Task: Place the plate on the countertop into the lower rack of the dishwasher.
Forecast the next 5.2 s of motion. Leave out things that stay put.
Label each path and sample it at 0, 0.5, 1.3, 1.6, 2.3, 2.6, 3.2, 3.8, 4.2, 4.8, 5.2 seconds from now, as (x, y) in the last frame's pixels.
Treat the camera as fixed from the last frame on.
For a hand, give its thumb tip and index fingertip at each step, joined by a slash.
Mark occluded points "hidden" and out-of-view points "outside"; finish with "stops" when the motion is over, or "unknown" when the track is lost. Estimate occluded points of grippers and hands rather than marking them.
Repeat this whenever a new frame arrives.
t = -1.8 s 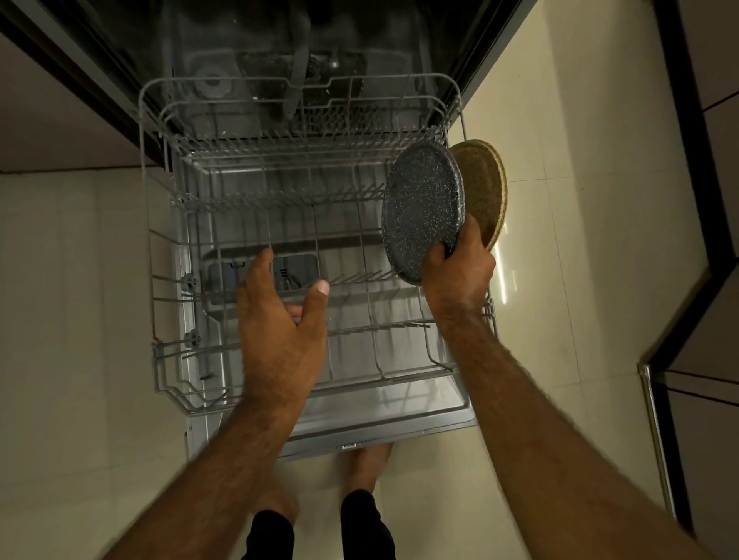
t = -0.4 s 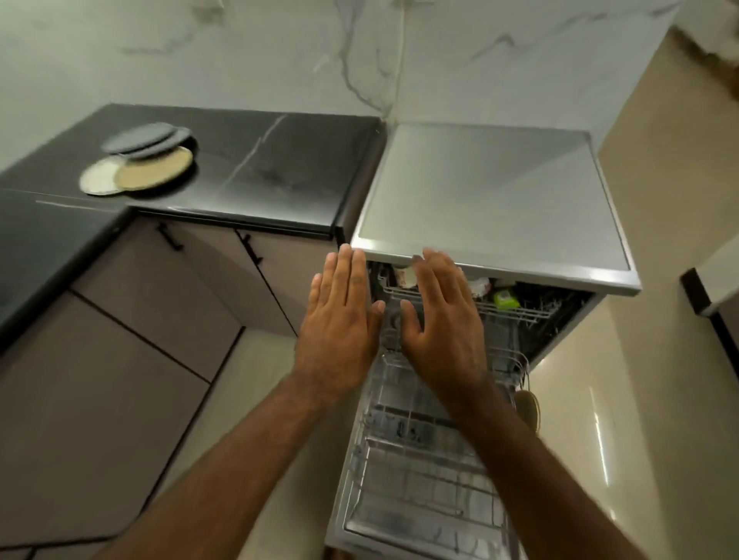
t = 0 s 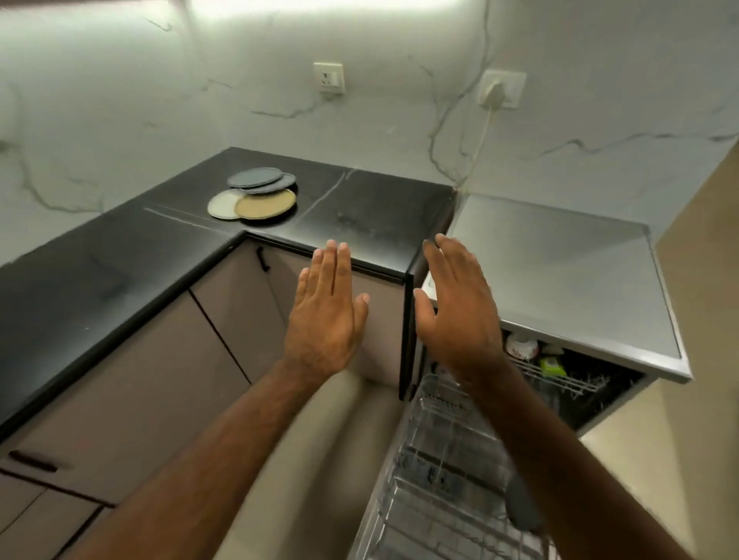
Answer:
grey speckled plate: (254, 177) (254, 177) (254, 177) (254, 177) (254, 177) (254, 177) (254, 178) (251, 176) (243, 146) (231, 129) (209, 146)
grey speckled plate: (275, 185) (275, 185) (275, 185) (275, 185) (275, 185) (275, 185) (269, 187) (271, 184) (269, 164) (282, 149) (272, 160)
left hand: (362, 293)/(340, 247) (164, 222)/(133, 171) (152, 161)/(116, 118) (186, 140)/(154, 106) (226, 137)/(207, 116) (236, 144)/(225, 133) (241, 174)/(223, 174) (233, 172)/(231, 171) (227, 145)/(224, 143) (217, 130)/(213, 120) (191, 148)/(187, 133)
right hand: (420, 291)/(431, 243) (239, 221)/(243, 165) (203, 168)/(206, 125) (227, 153)/(228, 117) (252, 146)/(252, 120) (261, 148)/(263, 127) (282, 177)/(292, 164) (285, 176)/(284, 175) (280, 151)/(282, 155) (295, 135)/(297, 146) (284, 146)/(284, 158)

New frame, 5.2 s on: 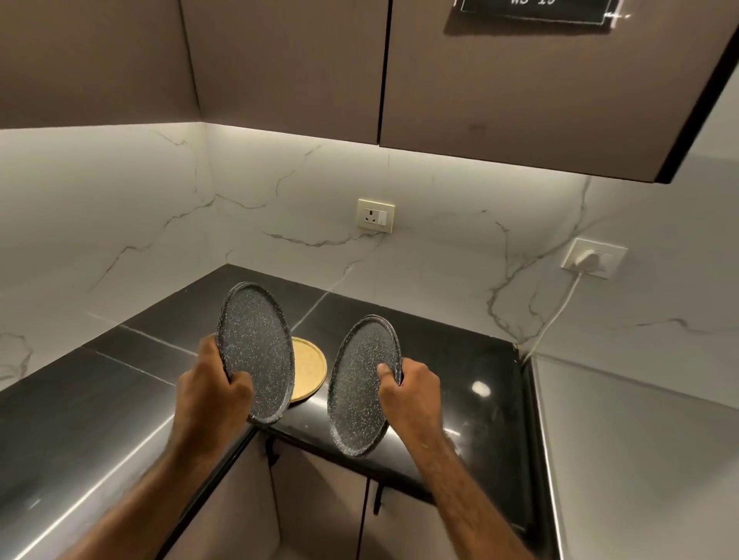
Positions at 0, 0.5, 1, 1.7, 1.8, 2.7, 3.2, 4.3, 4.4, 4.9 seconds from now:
grey speckled plate: (255, 352) outside outside outside outside outside outside outside outside outside
grey speckled plate: (364, 384) outside outside outside outside outside outside outside outside outside
left hand: (236, 375)/(229, 345) outside outside outside outside outside outside outside outside outside
right hand: (384, 362)/(384, 381) outside outside outside outside outside outside outside outside outside

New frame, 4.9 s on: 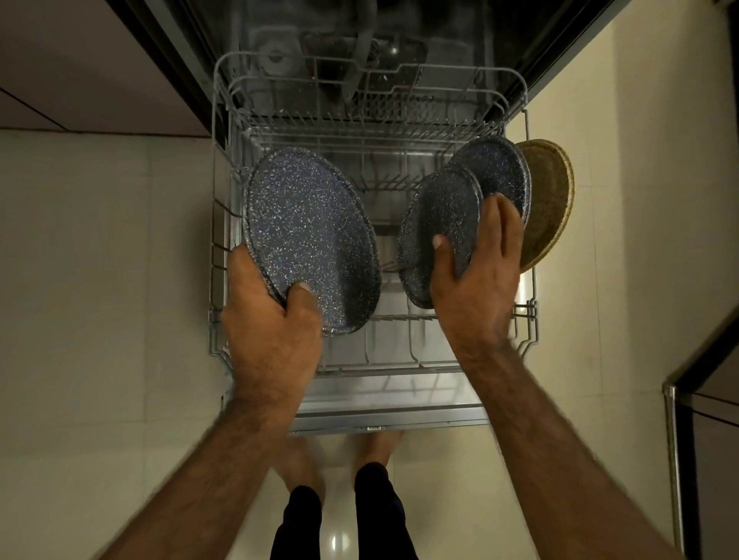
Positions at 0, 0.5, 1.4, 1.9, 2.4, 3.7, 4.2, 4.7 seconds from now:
grey speckled plate: (312, 240) (311, 242) (438, 209) (415, 203) (410, 207) hidden hidden hidden
grey speckled plate: (440, 234) (473, 211) (473, 211) (473, 211) (473, 211) (473, 211) hidden hidden
left hand: (297, 286)/(272, 247) (288, 292)/(254, 248) (295, 288)/(243, 254) (298, 288)/(252, 254) (304, 295)/(260, 261) unknown
right hand: (439, 241)/(487, 201) (402, 244)/(440, 222) (442, 228)/(456, 209) (420, 228)/(435, 203) (399, 242)/(432, 221) unknown

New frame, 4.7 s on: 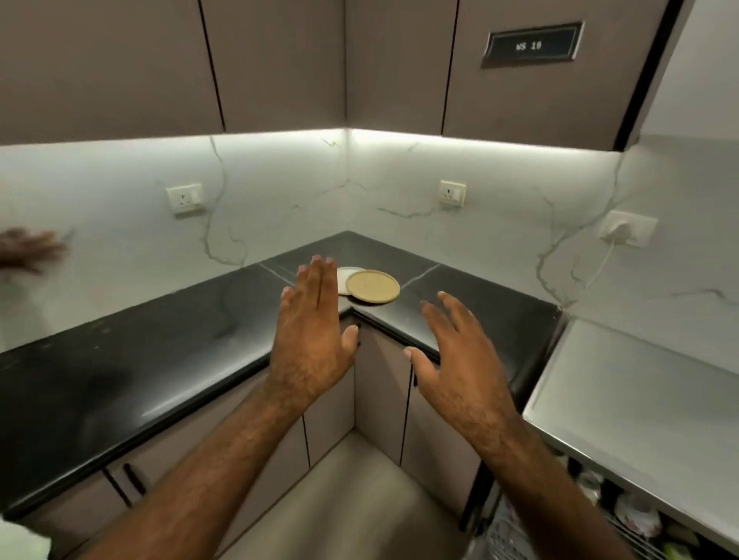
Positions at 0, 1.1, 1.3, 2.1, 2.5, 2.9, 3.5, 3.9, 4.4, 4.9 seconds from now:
tan speckled plate: (373, 286) (373, 286) (373, 286) (373, 286) (369, 287) (371, 293) (372, 291) (381, 282) (398, 279) (382, 292)
left hand: (354, 325)/(323, 259) (319, 251)/(297, 207) (328, 243)/(309, 203) (341, 252)/(331, 233) (333, 273)/(321, 274) (325, 275)/(323, 277) (328, 275)/(331, 271) (329, 271)/(330, 268) (335, 269)/(334, 258) (314, 282)/(318, 265)
right hand: (405, 348)/(423, 299) (351, 253)/(366, 226) (357, 246)/(369, 223) (365, 250)/(373, 236) (377, 277)/(386, 265) (380, 283)/(395, 269) (380, 280)/(395, 269) (394, 268)/(394, 272) (412, 266)/(412, 269) (396, 285)/(391, 287)

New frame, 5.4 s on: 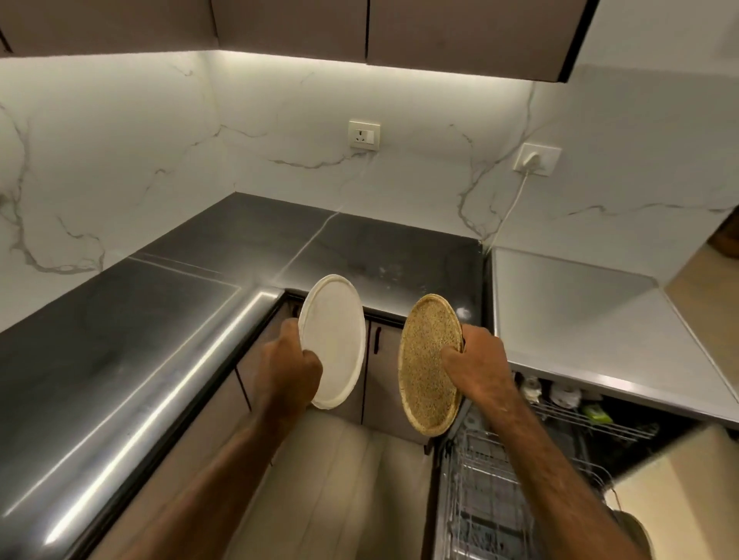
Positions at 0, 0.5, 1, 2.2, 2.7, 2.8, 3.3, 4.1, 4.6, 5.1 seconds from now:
white plate: (333, 341) (469, 379) (527, 464) (480, 490) (479, 492) (478, 491) (480, 491) stops
tan speckled plate: (431, 365) (582, 423) (609, 495) (527, 505) (524, 506) (524, 502) (512, 497) (506, 500) (543, 454) (543, 454)
left hand: (305, 353)/(303, 327) (458, 391)/(452, 377) (516, 471)/(514, 458) (479, 507)/(471, 499) (481, 514)/(470, 498) (482, 514)/(468, 496) (487, 514)/(467, 489) (488, 517)/(470, 490) (498, 530)/(476, 493) outside/(502, 538)
right hand: (447, 347)/(444, 350) (601, 410)/(594, 405) (611, 493)/(606, 491) (531, 514)/(533, 502) (526, 520)/(530, 505) (526, 519)/(531, 505) (508, 521)/(517, 502) (497, 543)/(510, 512) (501, 550)/(521, 518) outside

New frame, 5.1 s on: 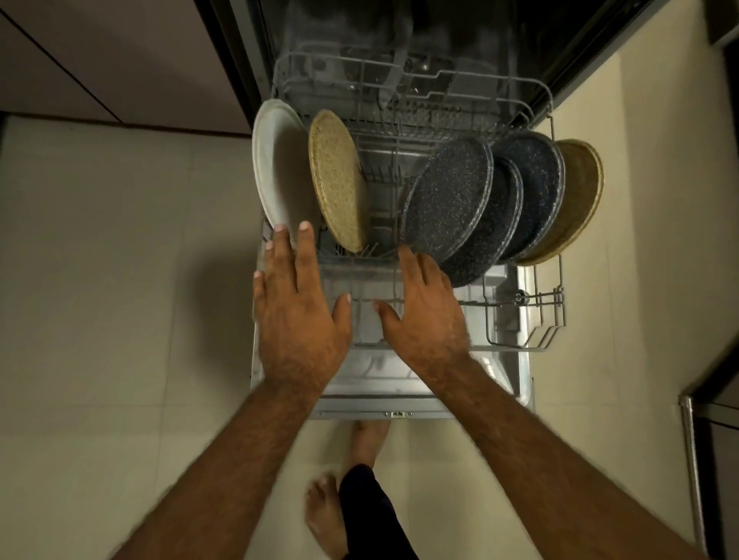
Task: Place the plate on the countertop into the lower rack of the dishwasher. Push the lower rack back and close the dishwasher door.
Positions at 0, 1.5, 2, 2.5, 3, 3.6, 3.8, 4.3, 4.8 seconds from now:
grey wire dishwasher rack: (410, 208) (410, 208) (420, 107) (415, 66) (416, 51) (416, 33) (416, 34) (412, 63) (412, 63)
left hand: (348, 298)/(302, 231) (393, 271)/(398, 283) (399, 199)/(396, 200) (405, 131)/(398, 136) (398, 81)/(395, 92) (396, 47)/(397, 58) (397, 66)/(397, 35) (397, 215)/(381, 166) (393, 335)/(374, 286)
right hand: (378, 307)/(407, 249) (424, 289)/(413, 265) (428, 214)/(418, 205) (427, 146)/(417, 137) (431, 90)/(419, 92) (427, 52)/(420, 61) (424, 68)/(428, 34) (409, 196)/(427, 153) (409, 333)/(428, 291)

